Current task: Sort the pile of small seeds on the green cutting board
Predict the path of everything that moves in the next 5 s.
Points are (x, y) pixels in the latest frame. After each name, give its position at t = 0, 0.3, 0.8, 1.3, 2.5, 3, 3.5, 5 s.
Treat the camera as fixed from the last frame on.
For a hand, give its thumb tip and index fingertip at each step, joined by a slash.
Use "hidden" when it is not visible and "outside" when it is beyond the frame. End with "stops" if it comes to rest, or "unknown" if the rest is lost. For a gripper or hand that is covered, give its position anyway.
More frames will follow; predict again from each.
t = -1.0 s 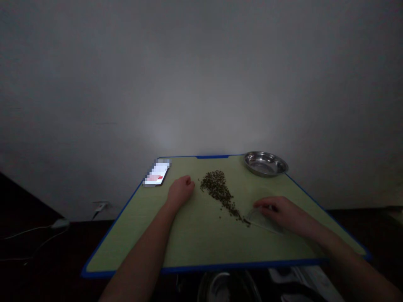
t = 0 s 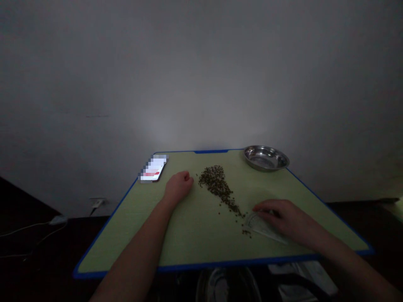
clear plastic protractor: (264, 226) (262, 228) (258, 216) (261, 223) (245, 210) (248, 212) (242, 208) (224, 212)
right hand: (259, 213)/(252, 213) (257, 215)/(250, 215) (254, 204)/(247, 204) (256, 210)/(249, 211) (244, 201)/(238, 200) (248, 204)/(241, 202) (242, 200)/(235, 199) (220, 204)/(214, 203)

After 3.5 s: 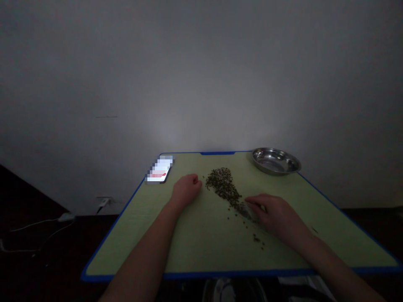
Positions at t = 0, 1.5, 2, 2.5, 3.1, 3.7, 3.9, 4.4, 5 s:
clear plastic protractor: (252, 213) (234, 217) (234, 217) (234, 218) (236, 231) (250, 229) (257, 228) (250, 231) (234, 239)
small batch of seeds: (258, 240) (258, 240) (258, 240) (258, 240) (251, 239) (252, 242) (252, 242) (252, 242) (244, 252)
right hand: (252, 204)/(244, 203) (229, 208)/(223, 207) (229, 207)/(223, 206) (227, 209)/(222, 208) (227, 219)/(222, 219) (247, 216)/(239, 216) (254, 216)/(246, 214) (249, 219)/(242, 216) (229, 227)/(222, 225)

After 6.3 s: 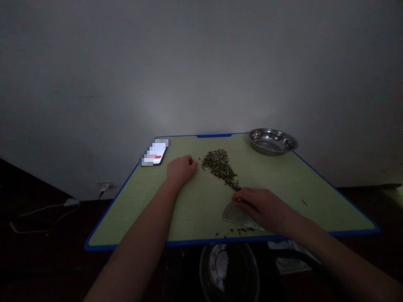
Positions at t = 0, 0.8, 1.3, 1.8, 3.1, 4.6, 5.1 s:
clear plastic protractor: (241, 216) (231, 225) (230, 227) (231, 231) (210, 142) (199, 147) (197, 150)
small batch of seeds: (240, 230) (236, 236) (233, 240) hidden hidden hidden hidden
left hand: (194, 162)/(191, 165) (194, 162)/(191, 166) (194, 162)/(191, 165) (194, 161)/(191, 165) (193, 163)/(193, 159) (188, 161)/(191, 157) (187, 160)/(190, 156)
right hand: (238, 203)/(233, 204) (226, 212)/(222, 214) (225, 216)/(219, 218) (227, 220)/(222, 223) (206, 134)/(206, 134) (196, 143)/(197, 141) (193, 145)/(193, 143)

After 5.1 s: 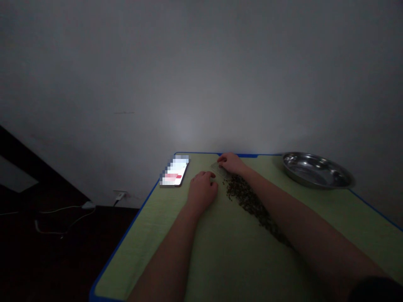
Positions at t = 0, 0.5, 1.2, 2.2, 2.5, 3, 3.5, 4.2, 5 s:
clear plastic protractor: (220, 169) (219, 167) (218, 171) (214, 199) (215, 213) (226, 241) (237, 235) (278, 239) (275, 248)
small batch of seeds: hidden hidden hidden (220, 206) (220, 221) (234, 251) (252, 258) stops
left hand: (212, 183)/(215, 177) (207, 179)/(211, 175) (208, 179)/(211, 175) (197, 170)/(201, 167) (197, 170)/(202, 168) (205, 177)/(210, 175) (216, 183)/(215, 177) stops
right hand: (216, 164)/(216, 160) (216, 163)/(216, 161) (220, 166)/(216, 164) (209, 191)/(200, 192) (209, 204)/(201, 208) (218, 231)/(211, 238) (233, 224)/(225, 230) (273, 225)/(265, 228) (272, 235)/(265, 239)

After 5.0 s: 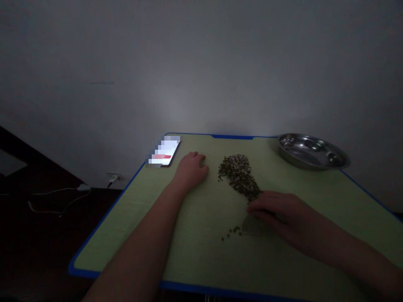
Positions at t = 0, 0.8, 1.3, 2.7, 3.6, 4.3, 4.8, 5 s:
clear plastic protractor: (258, 225) (253, 212) (256, 226) (250, 223) (246, 213) (214, 196) (206, 223) (204, 229)
right hand: (256, 213)/(249, 217) (255, 204)/(245, 204) (255, 214)/(247, 219) (252, 211)/(242, 213) (249, 202)/(239, 203) (212, 187)/(204, 189) (203, 211)/(192, 217) (199, 216)/(190, 222)

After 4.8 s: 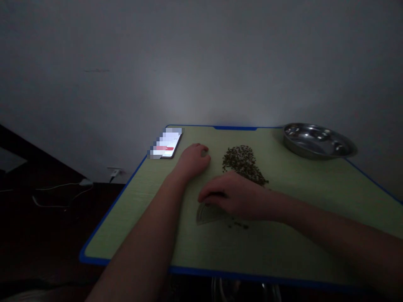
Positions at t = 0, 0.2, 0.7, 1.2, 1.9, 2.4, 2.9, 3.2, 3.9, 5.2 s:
clear plastic protractor: (212, 212) (210, 217) (217, 210) (255, 213) (251, 218) (251, 194) (249, 172) (253, 172) (238, 230) (252, 257)
small batch of seeds: (239, 225) (239, 225) (239, 225) (239, 225) (239, 225) (239, 225) (239, 225) (239, 225) (240, 242) (250, 271)
right hand: (208, 200)/(198, 206) (205, 206)/(195, 211) (215, 199)/(206, 203) (258, 202)/(249, 204) (251, 205)/(242, 206) (250, 183)/(242, 184) (247, 164)/(241, 164) (249, 166)/(242, 166) (232, 216)/(224, 221) (245, 239)/(235, 241)

